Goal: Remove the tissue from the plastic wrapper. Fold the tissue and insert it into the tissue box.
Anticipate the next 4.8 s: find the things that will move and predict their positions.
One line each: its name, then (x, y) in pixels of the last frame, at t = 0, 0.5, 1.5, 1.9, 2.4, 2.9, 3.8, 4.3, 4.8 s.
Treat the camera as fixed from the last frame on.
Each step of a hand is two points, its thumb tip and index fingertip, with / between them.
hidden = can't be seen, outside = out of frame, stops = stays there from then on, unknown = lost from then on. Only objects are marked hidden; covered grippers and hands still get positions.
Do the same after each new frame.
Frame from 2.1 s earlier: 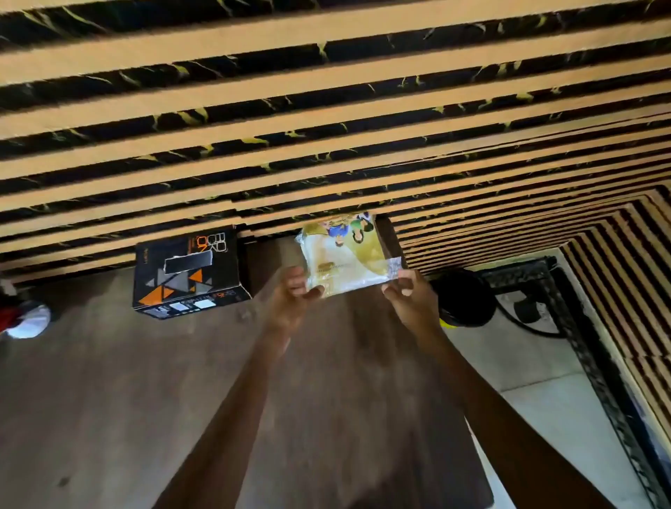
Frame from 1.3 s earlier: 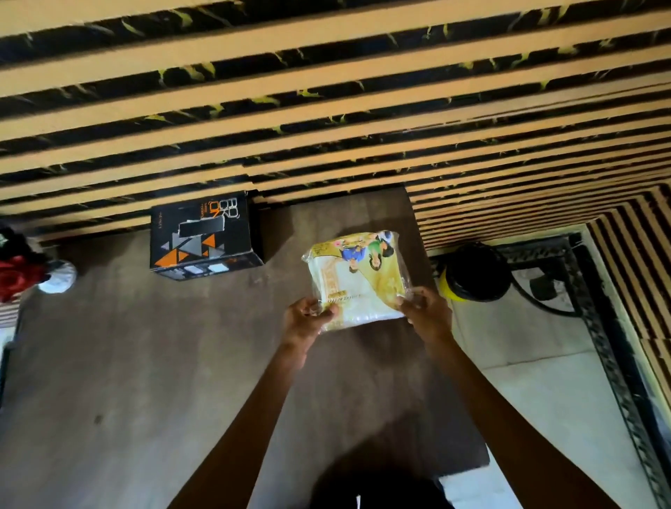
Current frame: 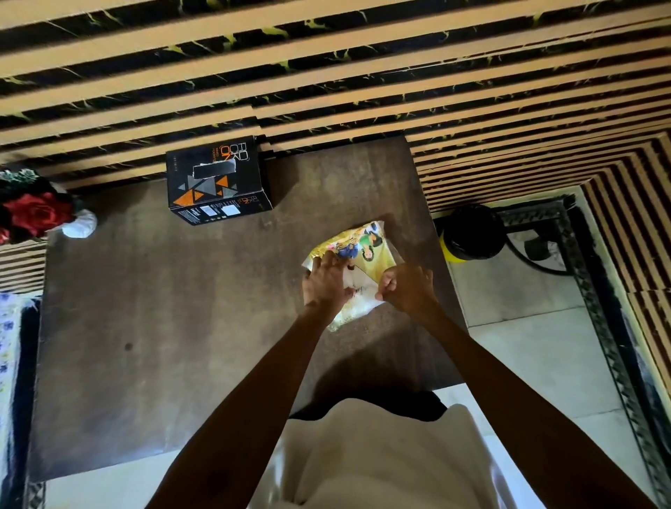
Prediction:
clear and yellow printed plastic wrapper: (354, 270) (356, 270) (372, 265) (373, 270) (368, 277) (347, 261) (368, 239) stops
stack of white tissues with orange border: (356, 282) (356, 285) (382, 272) (374, 277) (367, 281) (440, 257) (404, 309) (386, 320) (382, 319)
left hand: (353, 291)/(342, 256) (373, 318)/(369, 313) (392, 294)/(392, 293) (342, 274)/(319, 259) (317, 273)/(323, 276) (282, 260)/(272, 261) (338, 274)/(315, 259) (336, 269)/(311, 236) (280, 249)/(290, 240)
right hand: (376, 293)/(382, 291) (401, 306)/(401, 309) (397, 294)/(401, 290) (391, 278)/(394, 273) (381, 275)/(382, 261) (456, 257)/(462, 241) (422, 297)/(415, 282) (408, 304)/(420, 291) (349, 249)/(347, 244)

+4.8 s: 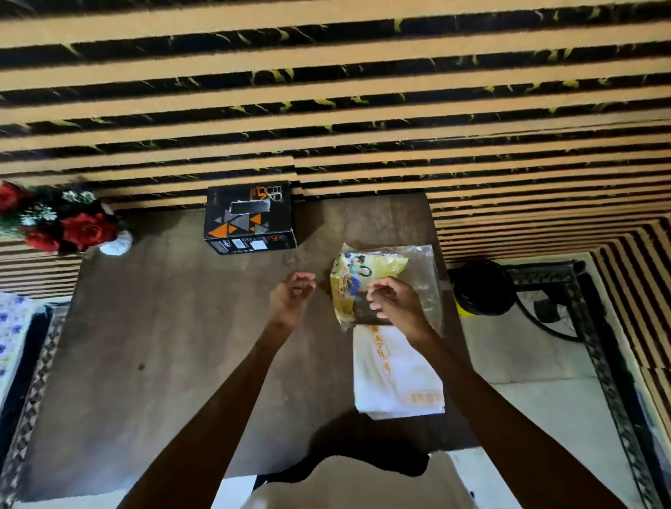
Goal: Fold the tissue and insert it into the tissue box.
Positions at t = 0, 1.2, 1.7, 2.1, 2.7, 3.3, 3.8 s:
black tissue box with orange triangles: (250, 217) (244, 258) (247, 321) (242, 323) (229, 325) stops
left hand: (303, 289)/(313, 280) (242, 286)/(245, 254) (239, 363)/(246, 325) (274, 362)/(257, 298) (266, 359)/(249, 298) stops
right hand: (370, 295)/(368, 291) (277, 265)/(286, 260) (281, 338)/(291, 330) (281, 365)/(283, 283) (269, 367)/(277, 285) (295, 363)/(303, 303) (282, 335)/(287, 315)

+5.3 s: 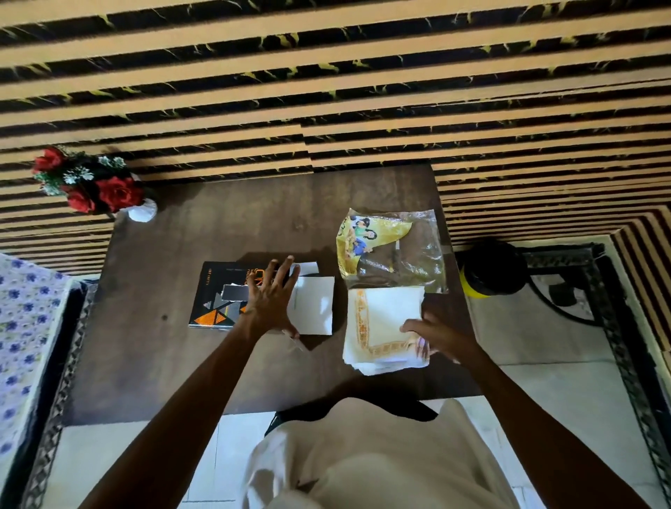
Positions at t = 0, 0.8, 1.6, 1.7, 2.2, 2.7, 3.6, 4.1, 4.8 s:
stack of white tissues with orange border: (385, 329) (324, 295) (317, 296) (320, 296) (318, 298) (313, 304) (305, 299) (297, 299) (283, 299)
left hand: (300, 338)/(295, 266) (285, 333)/(288, 266) (291, 293)/(292, 260) (286, 289)/(291, 262) (291, 310)/(294, 279) (292, 302)/(297, 278) (281, 309)/(289, 261) (267, 331)/(268, 260) (267, 331)/(266, 259)
right hand: (399, 329)/(398, 325) (348, 307)/(342, 305) (337, 300)/(343, 285) (340, 301)/(345, 291) (331, 302)/(332, 290) (326, 313)/(334, 303) (312, 312)/(312, 303) (303, 284)/(306, 292) (275, 314)/(279, 290)

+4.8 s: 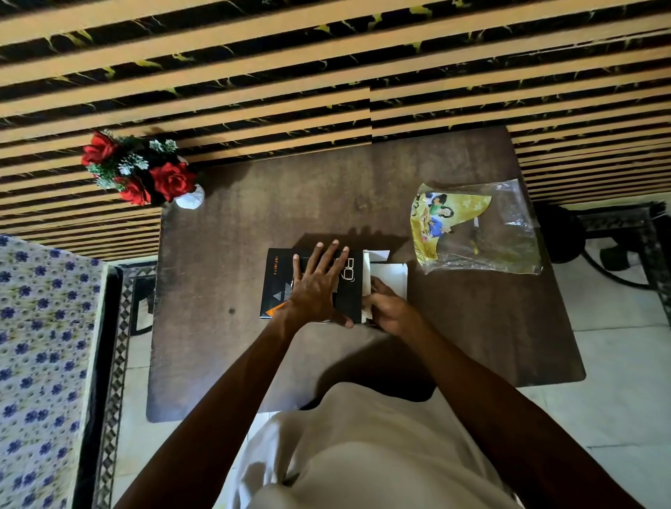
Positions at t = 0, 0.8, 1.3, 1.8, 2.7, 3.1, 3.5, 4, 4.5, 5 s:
left hand: (354, 326)/(343, 248) (353, 326)/(340, 247) (352, 325)/(337, 248) (368, 325)/(354, 275) (336, 306)/(280, 268) (322, 322)/(264, 282) (322, 318)/(267, 280) (323, 308)/(271, 267) stops
right hand: (356, 306)/(353, 279) (352, 277)/(340, 280) (359, 307)/(357, 295) (393, 302)/(411, 280) (384, 302)/(388, 247) (367, 319)/(366, 268) (380, 295)/(380, 277) (375, 294)/(366, 255) (364, 289)/(373, 259) (368, 283)/(369, 266)

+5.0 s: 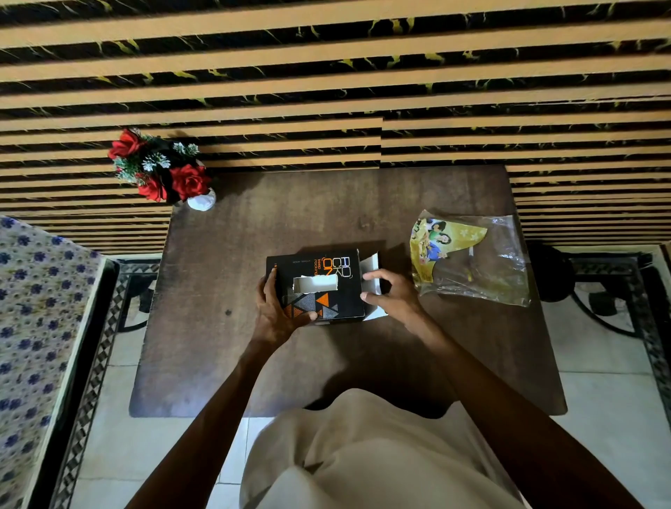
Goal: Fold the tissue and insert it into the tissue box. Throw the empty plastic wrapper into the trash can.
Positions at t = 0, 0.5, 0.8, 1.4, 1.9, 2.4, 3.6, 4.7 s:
clear and yellow printed plastic wrapper: (469, 257) (469, 257) (469, 257) (469, 257) (469, 257) (469, 257) (519, 290) (592, 261)
black tissue box with orange triangles: (315, 285) (315, 289) (314, 288) (306, 246) (308, 159) (306, 141) (379, 173) hidden
left hand: (320, 314)/(274, 274) (320, 314)/(273, 273) (320, 314)/(272, 272) (305, 283)/(283, 246) (303, 198)/(292, 163) (323, 187)/(308, 164) (526, 302)/(525, 266) (594, 260)/(587, 260)
right hand: (365, 297)/(368, 281) (368, 286)/(376, 263) (366, 278)/(366, 268) (343, 268)/(362, 242) (341, 185)/(364, 173) (371, 204)/(377, 191) (533, 288)/(527, 270) (603, 269)/(599, 267)

